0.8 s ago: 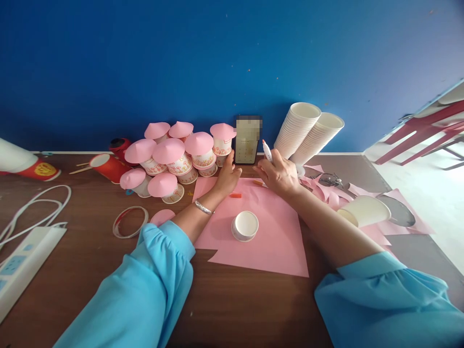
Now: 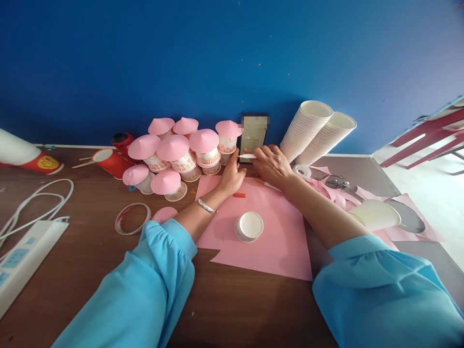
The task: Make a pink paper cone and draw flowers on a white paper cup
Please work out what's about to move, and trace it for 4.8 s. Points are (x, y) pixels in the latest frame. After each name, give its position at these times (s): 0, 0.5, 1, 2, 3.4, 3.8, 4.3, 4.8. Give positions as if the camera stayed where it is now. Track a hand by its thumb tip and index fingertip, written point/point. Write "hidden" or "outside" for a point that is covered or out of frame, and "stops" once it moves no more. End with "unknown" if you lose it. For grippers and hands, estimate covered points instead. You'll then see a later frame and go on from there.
white marker pen: (249, 157) (249, 159) (249, 162) (255, 160) (269, 155) (282, 167) (286, 187) (270, 218)
left hand: (244, 168)/(240, 147) (244, 169)/(240, 146) (243, 170)/(239, 147) (244, 170)/(240, 146) (244, 170)/(241, 146) (244, 170)/(240, 148) (242, 176)/(242, 156) (258, 226)/(257, 202)
right hand: (255, 160)/(245, 153) (255, 165)/(246, 156) (257, 165)/(252, 164) (260, 166)/(252, 157) (270, 162)/(260, 153) (279, 176)/(267, 166) (287, 201)/(266, 190) (265, 232)/(254, 200)

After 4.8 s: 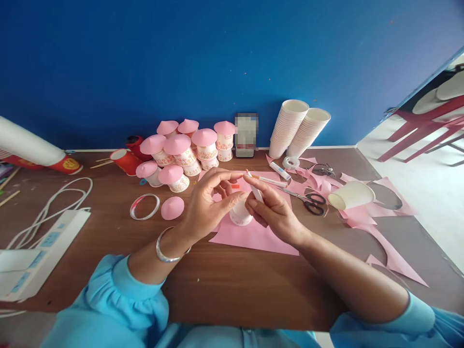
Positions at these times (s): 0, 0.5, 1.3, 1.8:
white marker pen: (255, 189) (258, 192) (268, 186) (268, 192)
left hand: (245, 193)/(244, 176) (239, 188)/(239, 191) (236, 218)/(235, 186) (243, 229)/(241, 192)
right hand: (252, 200)/(243, 176) (253, 203)/(244, 179) (261, 194)/(257, 174) (257, 197)/(258, 178)

